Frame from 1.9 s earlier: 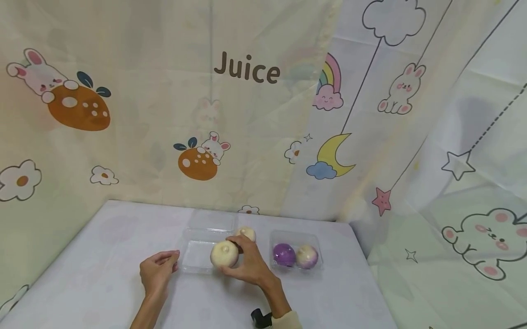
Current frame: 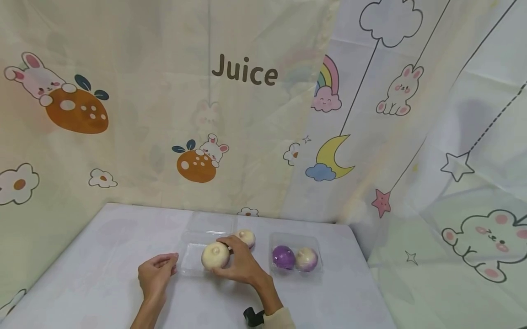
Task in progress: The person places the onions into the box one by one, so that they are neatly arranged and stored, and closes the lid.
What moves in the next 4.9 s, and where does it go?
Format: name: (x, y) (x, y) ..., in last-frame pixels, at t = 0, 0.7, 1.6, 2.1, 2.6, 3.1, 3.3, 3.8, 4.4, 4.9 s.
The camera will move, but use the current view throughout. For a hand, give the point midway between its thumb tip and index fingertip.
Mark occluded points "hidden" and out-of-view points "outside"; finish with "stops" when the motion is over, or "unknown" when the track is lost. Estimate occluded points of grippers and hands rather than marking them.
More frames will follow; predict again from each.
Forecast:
cream-white onion: (216, 257) (212, 257) (206, 256) (202, 257) (200, 256) (197, 256) (197, 256) stops
right hand: (214, 257) (211, 257) (204, 257) (201, 258) (198, 257) (195, 257) (195, 257) (193, 257) (190, 258) (189, 257)

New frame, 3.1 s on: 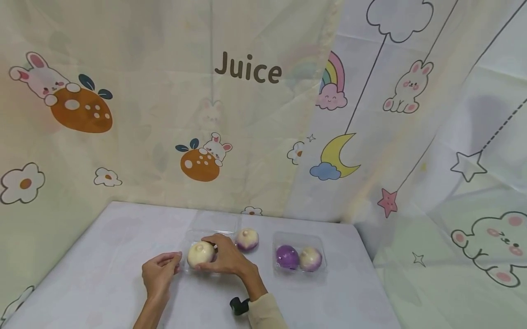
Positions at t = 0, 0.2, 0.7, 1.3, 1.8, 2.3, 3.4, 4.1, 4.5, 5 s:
right hand: (199, 256) (198, 256) (197, 256) (193, 257) (192, 256) (195, 256) (195, 255) (195, 253) (200, 249) (207, 246)

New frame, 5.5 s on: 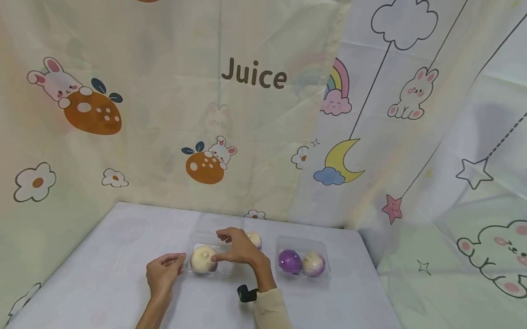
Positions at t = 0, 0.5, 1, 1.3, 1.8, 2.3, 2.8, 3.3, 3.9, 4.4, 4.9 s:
right hand: (214, 248) (219, 244) (227, 240) (233, 238) (243, 236) (251, 238) (252, 241) stops

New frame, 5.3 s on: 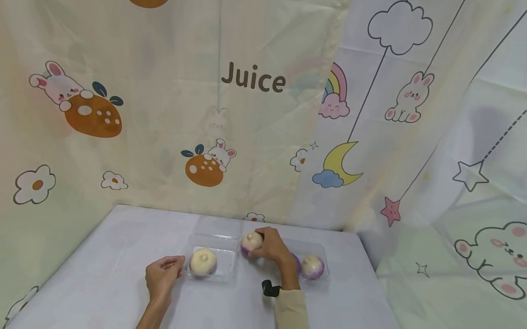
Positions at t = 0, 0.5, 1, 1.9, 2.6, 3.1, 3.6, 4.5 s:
purple and cream onion: (252, 244) (253, 242) (253, 242) (251, 242) (248, 243) (244, 244) (239, 245) (233, 250)
right hand: (254, 245) (254, 243) (254, 243) (252, 243) (248, 244) (244, 245) (239, 247) (233, 252)

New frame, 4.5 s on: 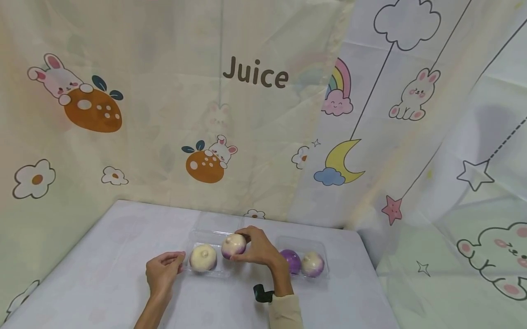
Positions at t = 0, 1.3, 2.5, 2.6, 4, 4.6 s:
purple and cream onion: (234, 247) (229, 251) (226, 254) stops
right hand: (233, 249) (226, 256) (224, 260) stops

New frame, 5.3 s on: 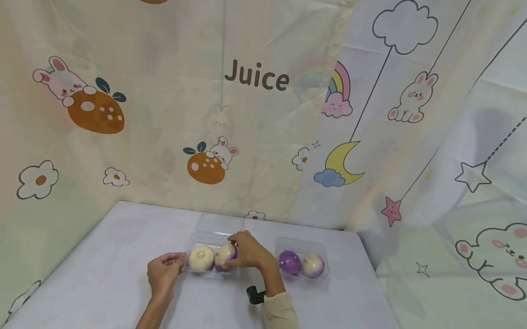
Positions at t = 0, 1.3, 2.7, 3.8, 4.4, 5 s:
right hand: (227, 256) (238, 231) (245, 238) (246, 232) (246, 229) (247, 228)

